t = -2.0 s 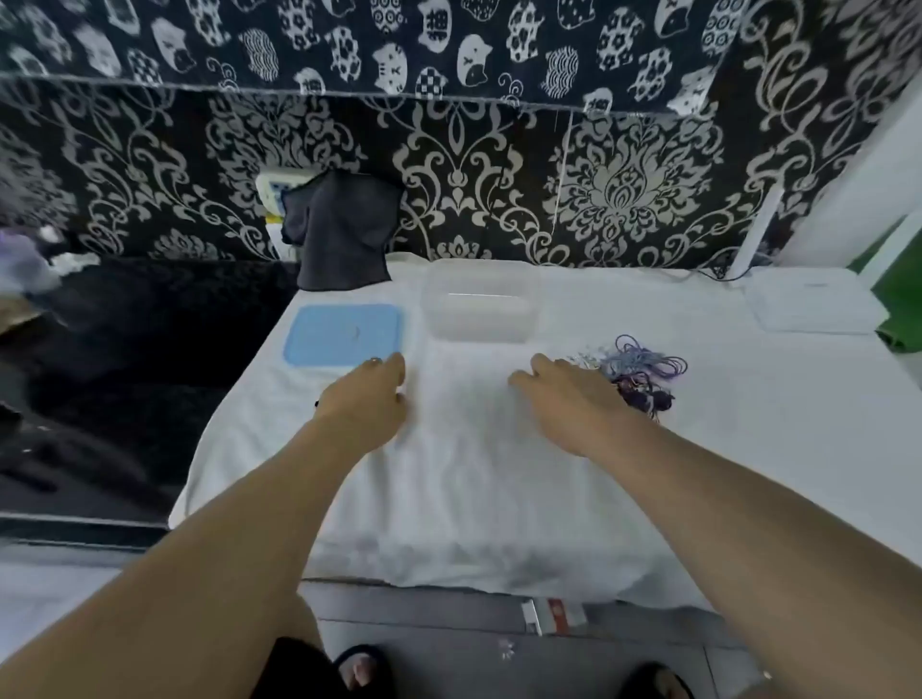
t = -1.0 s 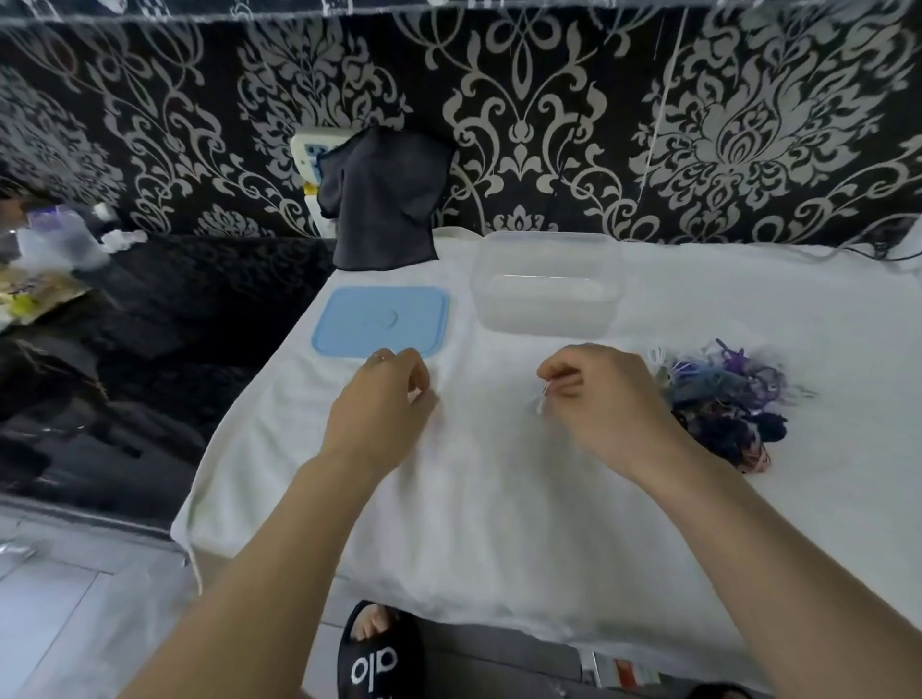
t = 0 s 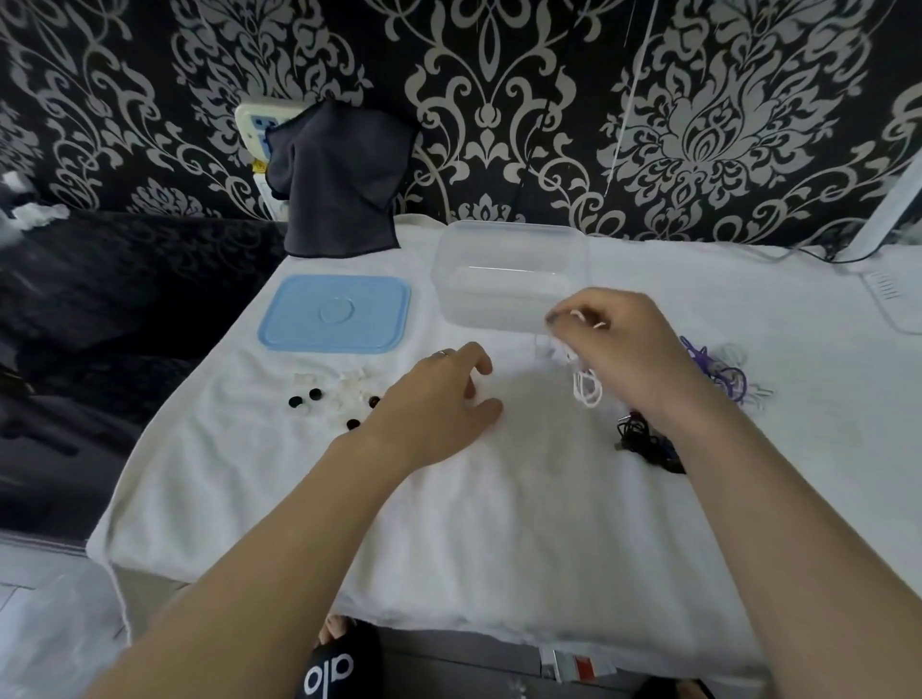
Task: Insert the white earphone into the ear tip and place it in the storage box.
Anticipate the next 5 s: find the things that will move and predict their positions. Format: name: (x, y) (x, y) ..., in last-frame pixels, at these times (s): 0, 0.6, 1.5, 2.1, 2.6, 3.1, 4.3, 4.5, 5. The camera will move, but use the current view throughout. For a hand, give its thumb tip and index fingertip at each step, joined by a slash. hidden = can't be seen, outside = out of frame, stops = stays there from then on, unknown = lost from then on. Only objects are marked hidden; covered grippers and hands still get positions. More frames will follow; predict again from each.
white earphones: (581, 375) (547, 444) (546, 454) (541, 447) (536, 447) (526, 442) (509, 425) (509, 427) (506, 416)
white ear tip: hidden (455, 410) (452, 408) (452, 383) (454, 377) (458, 367) (473, 364) (469, 361) (465, 334)
left hand: (499, 397)/(491, 371) (449, 414)/(448, 407) (443, 415)/(448, 409) (449, 395)/(448, 383) (440, 392)/(447, 377) (449, 378)/(458, 363) (467, 381)/(466, 363) (457, 375)/(458, 363) (458, 337)/(462, 340)
right hand: (554, 314)/(545, 323) (525, 413)/(501, 378) (485, 372)/(477, 375) (482, 367)/(472, 368) (478, 366)/(470, 368) (484, 362)/(468, 361) (482, 360)/(472, 361) (477, 357)/(469, 360) (473, 335)/(474, 337)

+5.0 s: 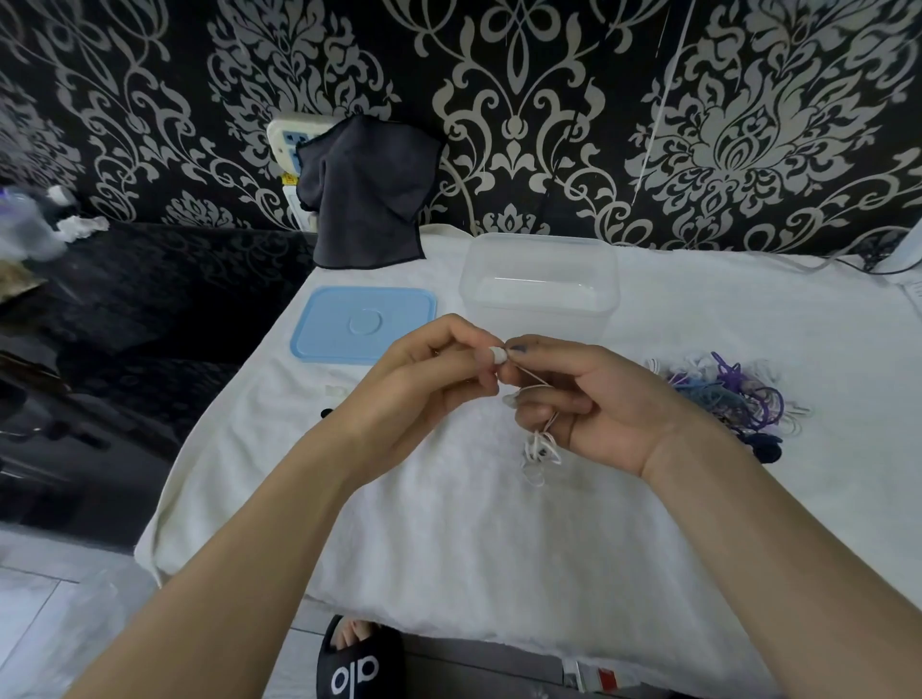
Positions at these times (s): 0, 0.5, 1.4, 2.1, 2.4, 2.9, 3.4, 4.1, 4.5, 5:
white earphones: (539, 437) (530, 435) (535, 422) (515, 451) (517, 450) (510, 451) (515, 445) (522, 444) stops
white ear tip: (498, 355) (498, 343) (512, 327) hidden hidden hidden hidden hidden hidden hidden
white ear tip: hidden hidden hidden hidden hidden hidden (394, 407) (450, 382) (453, 379) (466, 379)
left hand: (491, 358)/(494, 361) (484, 341)/(499, 350) (503, 382)/(508, 372) (462, 369)/(463, 361) (440, 366)/(444, 370) (391, 419)/(389, 411) (392, 413)/(391, 410) (451, 390)/(447, 384) (453, 390)/(451, 379) (460, 391)/(467, 372)
right hand: (506, 356)/(507, 359) (509, 343)/(506, 345) (524, 338)/(520, 324) (482, 369)/(471, 367) (468, 367)/(454, 364) (472, 371)/(460, 366) (477, 362)/(467, 361) (473, 369)/(466, 364) (477, 368)/(472, 365) (482, 374)/(476, 366)

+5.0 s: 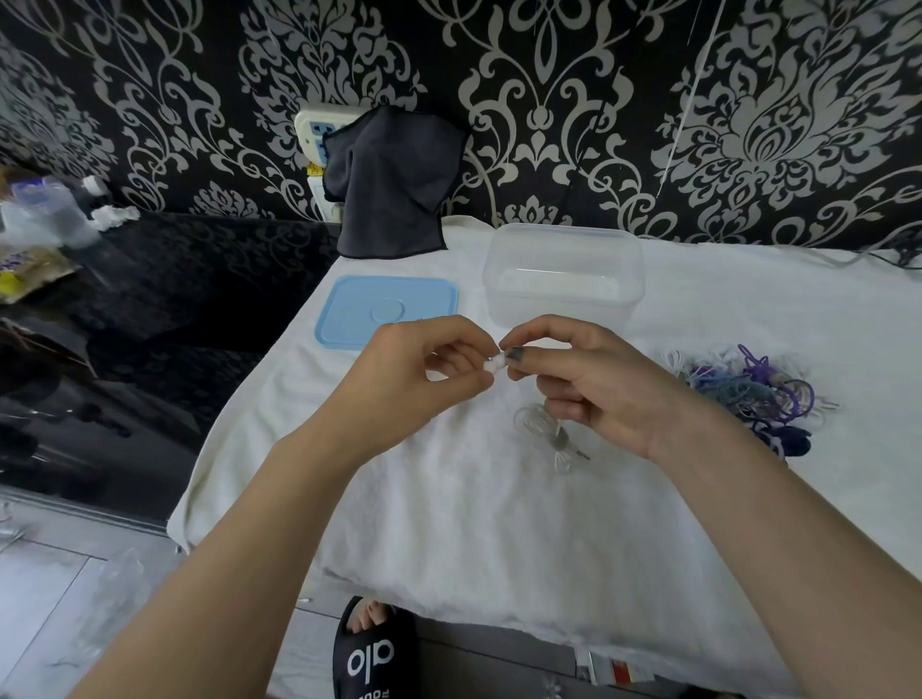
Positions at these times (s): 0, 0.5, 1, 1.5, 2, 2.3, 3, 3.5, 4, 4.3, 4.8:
white earphones: (552, 431) (561, 437) (566, 442) (559, 438) (551, 430) (550, 423) (545, 422) (552, 410) (547, 272) (527, 245) (529, 285)
white ear tip: (491, 365) (505, 370) (517, 377) (514, 369) (506, 366) (505, 351) (507, 343) (514, 345) (539, 198) (531, 193) hidden
left hand: (485, 377)/(493, 357) (498, 385)/(507, 361) (508, 392)/(517, 371) (510, 386)/(517, 362) (512, 380)/(504, 363) (498, 364)/(508, 349) (514, 349)/(513, 340) (489, 323)/(506, 336) (479, 254)/(487, 234) (498, 271)/(492, 236) (513, 273)/(494, 247)
right hand: (507, 360)/(502, 352) (518, 364)/(510, 351) (525, 373)/(517, 359) (523, 364)/(510, 354) (516, 359)/(504, 345) (518, 354)/(512, 341) (516, 349)/(513, 338) (528, 355)/(515, 340) (556, 211)/(542, 193) (533, 209)/(532, 191) (529, 267)/(530, 270)

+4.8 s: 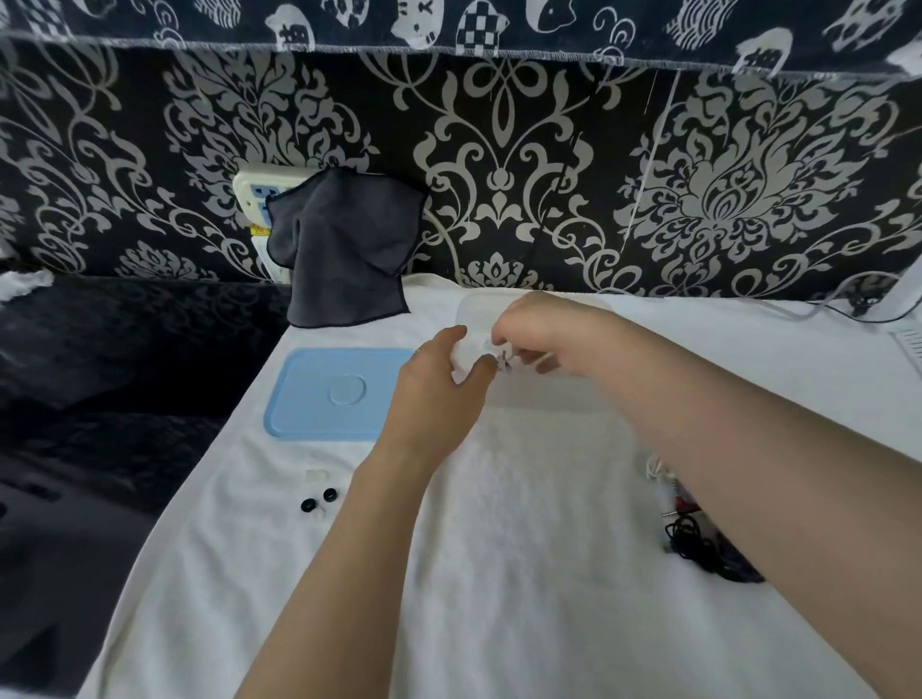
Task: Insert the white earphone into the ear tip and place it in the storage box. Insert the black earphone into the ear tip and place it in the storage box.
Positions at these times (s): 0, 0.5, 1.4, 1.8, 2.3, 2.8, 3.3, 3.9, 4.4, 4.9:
white earphones: (501, 357) (483, 346) (493, 353) stops
black earphones: (694, 545) (694, 545) (694, 545) (675, 538) (633, 518) (573, 493) (551, 519) (543, 516) (502, 510) (500, 494)
left hand: (485, 353)/(462, 320) (467, 350)/(462, 318) (490, 378)/(460, 317) (554, 471)/(527, 412) (586, 516)/(574, 449) (515, 516)/(547, 481) (489, 521)/(488, 510) (322, 489)/(332, 482) (311, 495)/(326, 493) (401, 469)/(390, 469)
right hand: (500, 338)/(501, 339) (487, 345)/(482, 333) (593, 294)/(570, 287) (689, 543)/(676, 511) (653, 467)/(651, 470) (586, 451)/(569, 455) (507, 494)/(508, 485) (512, 501)/(497, 477) (502, 533)/(482, 521) (467, 518)/(470, 508)

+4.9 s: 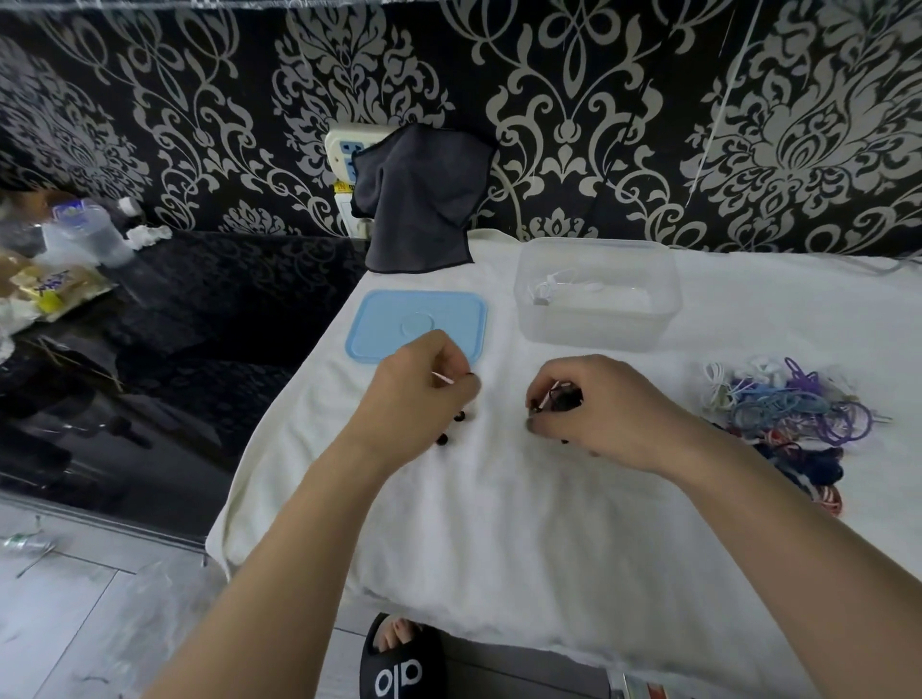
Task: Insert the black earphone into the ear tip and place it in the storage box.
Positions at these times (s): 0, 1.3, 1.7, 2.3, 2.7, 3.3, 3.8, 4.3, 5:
black earphones: (558, 401) (582, 363) (599, 360) (604, 383) (603, 386) (604, 381) (612, 385) (628, 390) (627, 378)
left hand: (468, 379)/(459, 376) (543, 352)/(540, 368) (526, 361)/(537, 367) (532, 373)/(541, 358) (530, 370)/(540, 351) (527, 365)/(535, 348) (531, 358)/(548, 345) (548, 364)/(555, 357) (551, 341)/(545, 345)
right hand: (526, 421)/(530, 412) (562, 363)/(537, 358) (558, 352)/(547, 343) (565, 348)/(549, 354) (563, 342)/(550, 350) (562, 345)/(552, 345) (561, 342)/(552, 351) (565, 362)/(565, 361) (565, 346)/(562, 344)

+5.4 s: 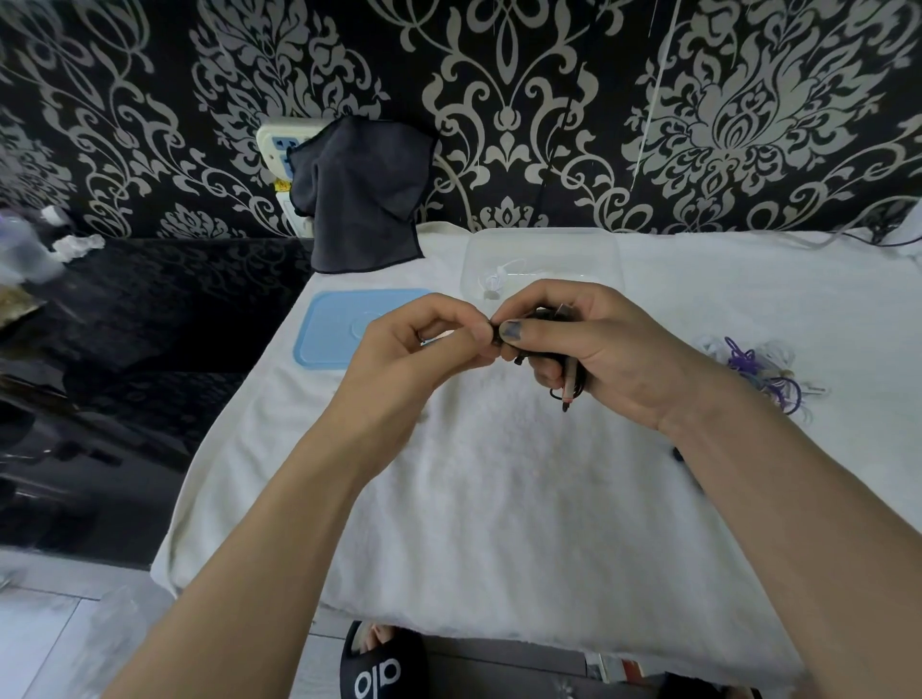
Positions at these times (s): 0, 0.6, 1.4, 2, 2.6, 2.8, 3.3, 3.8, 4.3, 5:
black earphones: (562, 365) (552, 370) (537, 372) (526, 373) (530, 370) (529, 371) (531, 366) (546, 343) (541, 349) (525, 364)
black ear tip: (494, 334) (492, 332) (488, 326) (475, 326) (479, 331) (478, 332) (463, 321) (474, 339) (498, 375) (484, 405)
left hand: (481, 335)/(485, 341) (479, 329)/(474, 333) (479, 334)/(483, 336) (473, 335)/(475, 324) (477, 342)/(477, 334) (480, 346)/(486, 329) (465, 337)/(472, 323) (482, 351)/(480, 343) (487, 376)/(490, 361) (320, 406)/(323, 399)
right hand: (504, 333)/(496, 331) (497, 331)/(499, 335) (497, 329)/(502, 333) (490, 337)/(488, 334) (501, 340)/(498, 337) (502, 339)/(495, 339) (495, 333)/(477, 330) (528, 321)/(514, 308) (511, 331)/(510, 313) (497, 340)/(489, 329)

